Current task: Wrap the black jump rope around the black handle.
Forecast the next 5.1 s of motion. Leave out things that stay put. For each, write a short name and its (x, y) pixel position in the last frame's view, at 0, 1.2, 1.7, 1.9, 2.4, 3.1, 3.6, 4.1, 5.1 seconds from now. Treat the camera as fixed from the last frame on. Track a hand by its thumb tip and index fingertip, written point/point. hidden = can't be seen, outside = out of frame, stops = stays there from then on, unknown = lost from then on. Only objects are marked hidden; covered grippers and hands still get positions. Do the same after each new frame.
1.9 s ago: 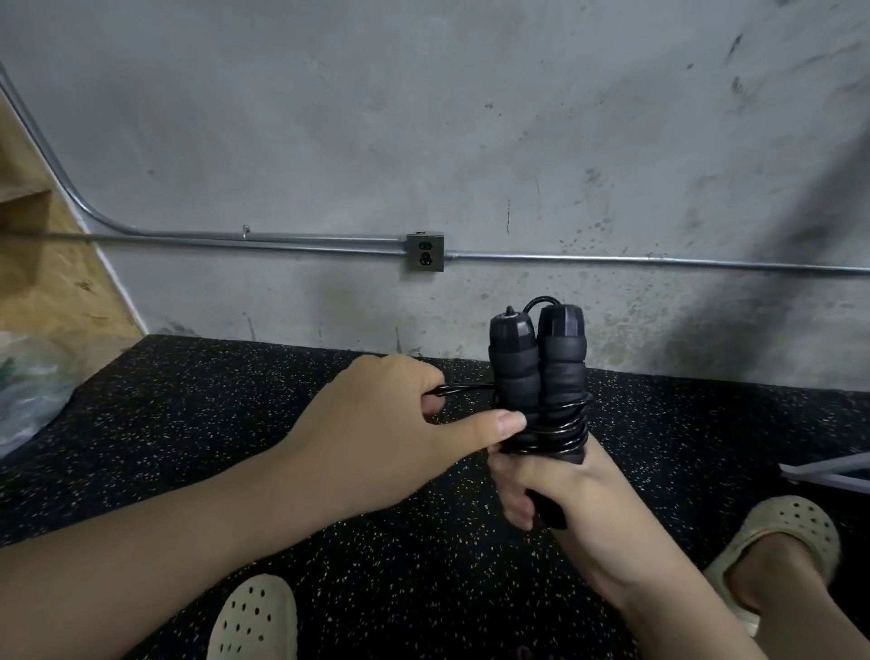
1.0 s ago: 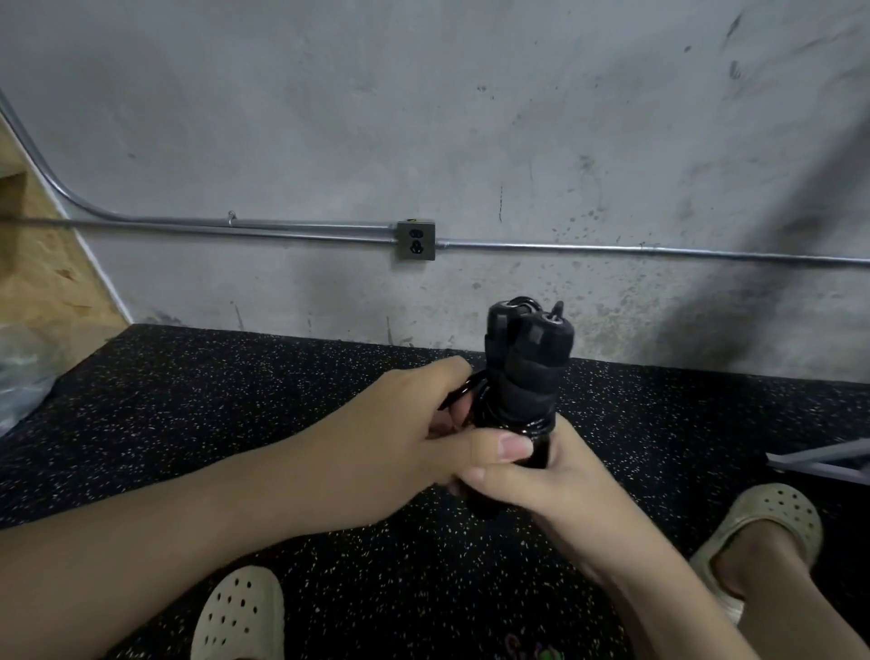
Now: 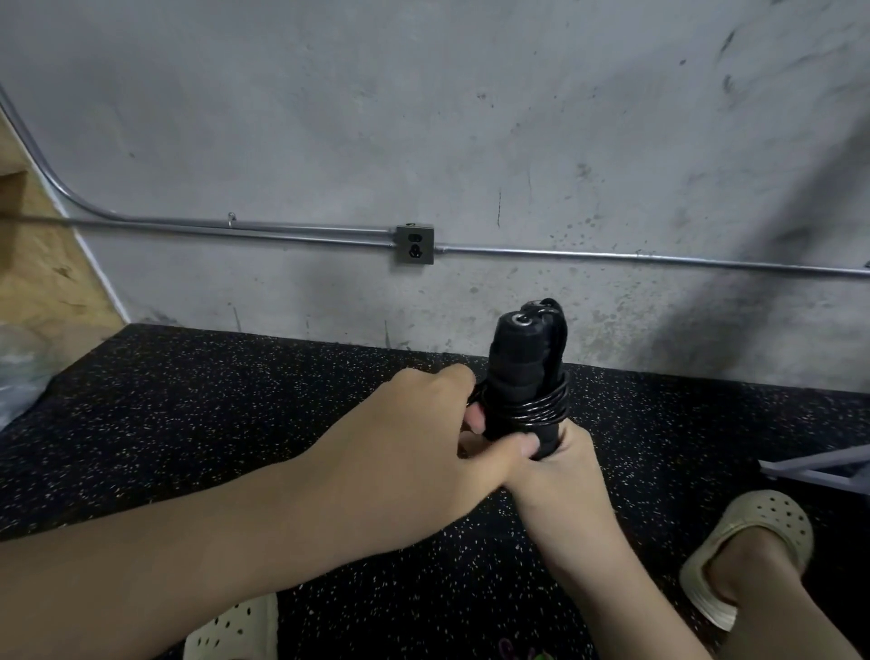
black jump rope with foam handles: (525, 401) (512, 414) (479, 398) (481, 405) (493, 388) (514, 427) (518, 416) (518, 414) (516, 433)
left hand: (540, 431)/(476, 432) (523, 428)/(447, 438) (515, 410)/(462, 424) (518, 420)/(460, 429) (507, 401)/(423, 406) (519, 408)/(497, 425) (503, 435)/(389, 421) (496, 431)/(448, 439) (508, 468)/(503, 422)
right hand: (463, 446)/(461, 432) (470, 452)/(463, 465) (418, 496)/(415, 459) (436, 505)/(417, 481) (445, 447)/(457, 435) (456, 486)/(444, 476) (478, 466)/(500, 491) (483, 459)/(490, 469) (452, 516)/(430, 485)

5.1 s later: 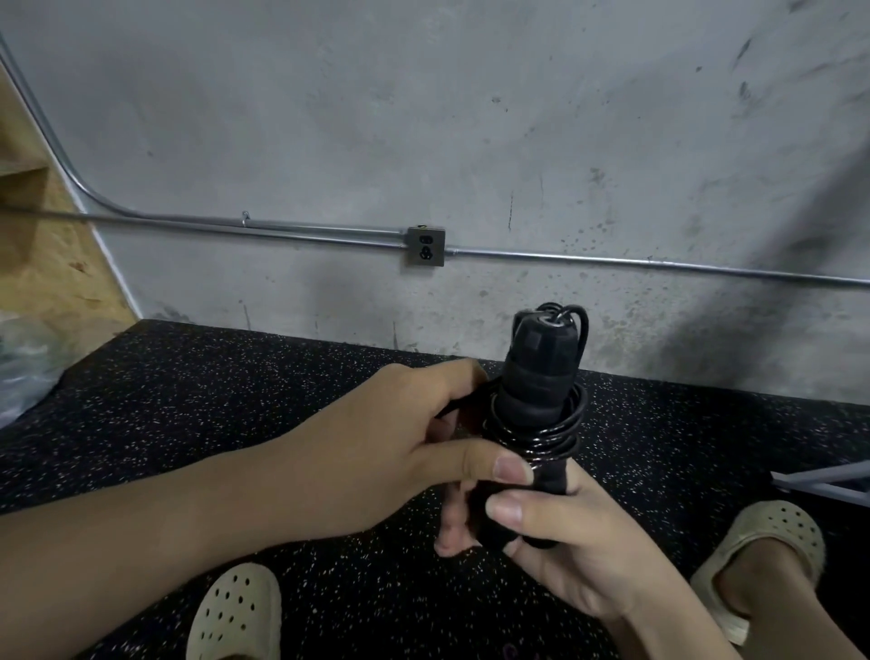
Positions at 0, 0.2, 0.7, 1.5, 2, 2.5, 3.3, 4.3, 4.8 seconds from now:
black jump rope with foam handles: (533, 426) (522, 418) (522, 403) (515, 417) (500, 417) (508, 429) (510, 413) (546, 417) (528, 422)
left hand: (525, 460)/(519, 416) (509, 441)/(444, 417) (533, 417)/(454, 425) (540, 445)/(463, 441) (538, 442)/(477, 445) (523, 449)/(485, 428) (541, 437)/(470, 424) (554, 429)/(453, 433) (558, 430)/(504, 438)
right hand: (468, 506)/(446, 476) (461, 489)/(470, 487) (475, 444)/(485, 466) (476, 498)/(480, 499) (453, 486)/(456, 465) (450, 530)/(445, 499) (459, 467)/(472, 478) (483, 476)/(494, 484) (466, 492)/(459, 473)

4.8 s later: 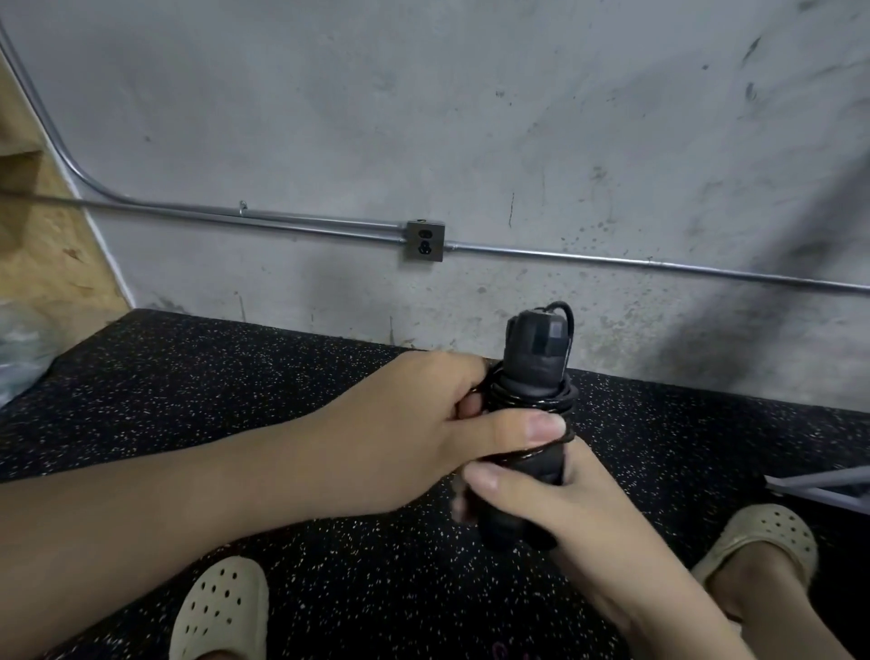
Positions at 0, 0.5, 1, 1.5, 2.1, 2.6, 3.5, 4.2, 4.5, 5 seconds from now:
black jump rope with foam handles: (526, 415) (529, 410) (502, 418) (489, 410) (535, 407) (508, 399) (524, 400) (504, 432) (512, 424) (504, 411)
left hand: (558, 423)/(501, 432) (523, 420)/(398, 418) (539, 442)/(447, 446) (526, 418)/(429, 425) (545, 435)/(429, 417) (537, 405)/(446, 416) (515, 408)/(416, 411) (528, 405)/(450, 414) (527, 410)/(407, 417) (528, 422)/(454, 417)
right hand: (460, 486)/(453, 466) (478, 459)/(494, 467) (455, 461)/(462, 452) (425, 500)/(422, 463) (490, 476)/(499, 459) (438, 472)/(463, 446) (483, 453)/(519, 472) (441, 525)/(418, 481) (464, 508)/(469, 465) (447, 469)/(473, 453)

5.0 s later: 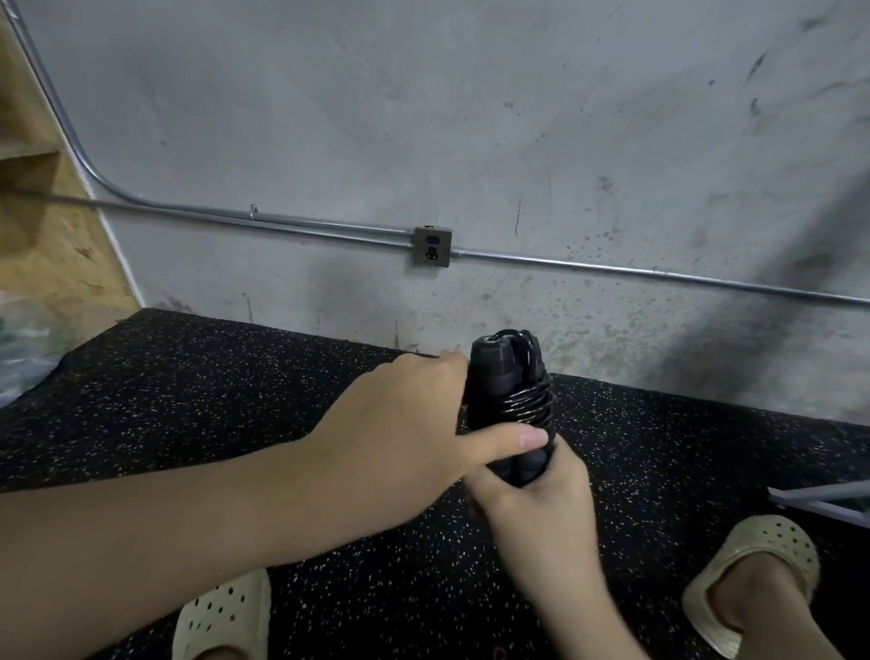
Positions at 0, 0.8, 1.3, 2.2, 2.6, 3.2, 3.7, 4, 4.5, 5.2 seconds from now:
black jump rope with foam handles: (511, 412) (516, 426) (505, 436) (576, 454) (576, 459) (546, 478) (532, 475) (509, 485) (521, 477) (509, 490)
left hand: (535, 423)/(463, 417) (499, 404)/(405, 412) (518, 403)/(450, 432) (512, 371)/(506, 317) (502, 332)/(497, 306) (548, 410)/(554, 348) (511, 332)/(516, 247) (497, 321)/(516, 315) (511, 370)/(530, 344) (500, 401)/(528, 341)
right hand: (454, 469)/(480, 453) (475, 469)/(479, 466) (448, 463)/(481, 391) (622, 372)/(545, 392) (620, 374)/(540, 395) (578, 380)/(487, 399) (572, 382)/(477, 381) (549, 393)/(454, 406) (555, 393)/(477, 412) (514, 418)/(455, 454)

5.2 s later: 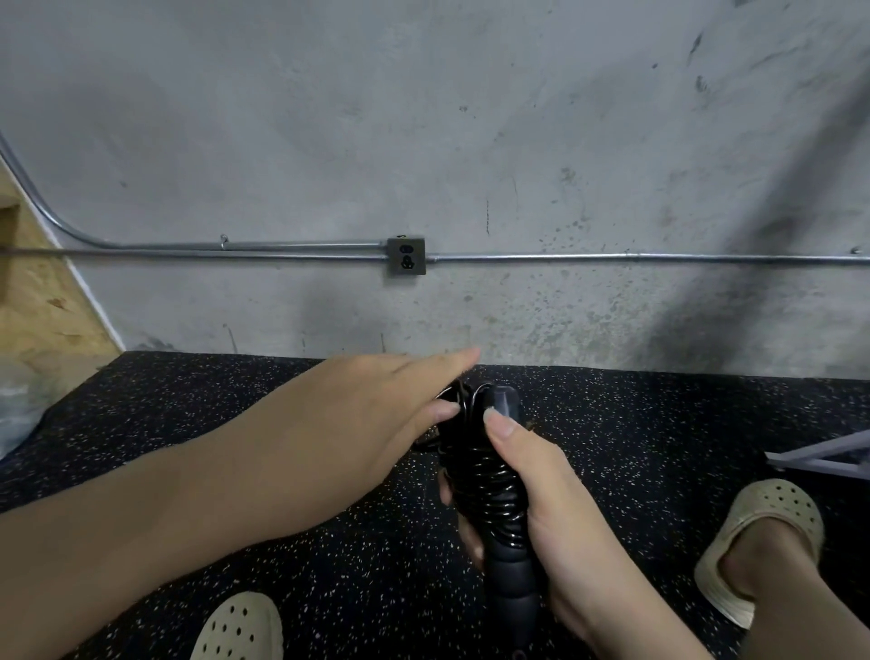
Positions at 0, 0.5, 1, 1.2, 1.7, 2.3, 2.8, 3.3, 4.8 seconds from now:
black jump rope with foam handles: (489, 493) (468, 536) (466, 535) (486, 534) (516, 524) (570, 537) outside hidden outside
left hand: (467, 405)/(494, 341) (441, 434)/(446, 417) (452, 415)/(445, 406) (472, 429)/(455, 437) (482, 382)/(456, 423) (487, 401)/(498, 409) (428, 350)/(436, 383) unknown
right hand: (483, 421)/(437, 463) (469, 432)/(414, 484) (486, 422)/(407, 473) (504, 421)/(430, 461) (516, 421)/(449, 467) (533, 412)/(471, 457) (474, 465)/(411, 519) (693, 579)/(551, 499) outside

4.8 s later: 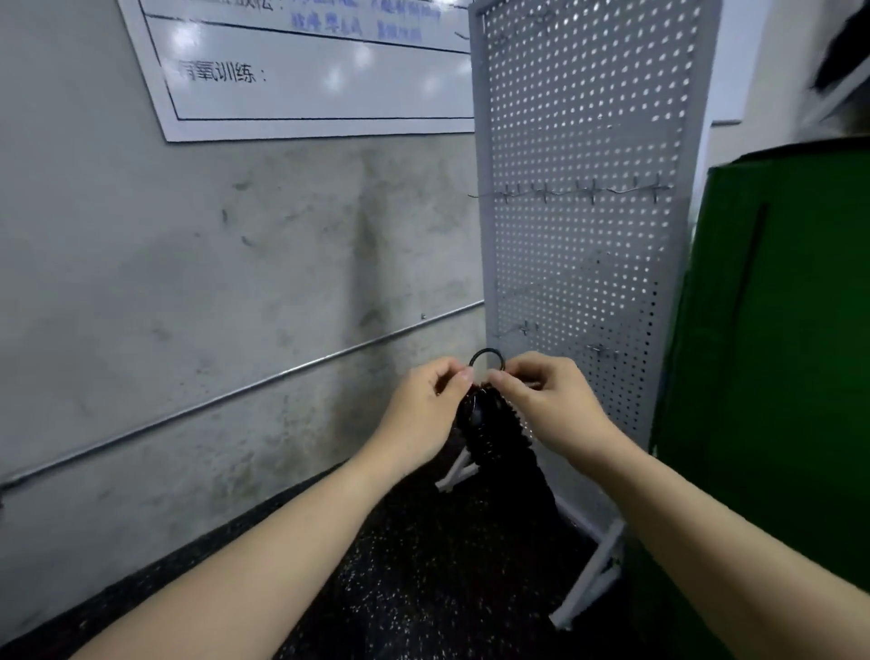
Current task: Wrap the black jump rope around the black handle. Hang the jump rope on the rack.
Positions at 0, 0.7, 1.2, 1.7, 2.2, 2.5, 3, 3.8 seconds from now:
black jump rope with foam handles: (498, 433) (549, 416) (569, 410) (593, 388) stops
left hand: (472, 369)/(479, 388) (548, 356)/(548, 370) (563, 369)/(567, 369) (406, 430)/(409, 392) outside outside outside outside
right hand: (493, 369)/(494, 389) (569, 364)/(562, 376) (581, 370)/(580, 375) (450, 431)/(458, 433) outside outside outside outside

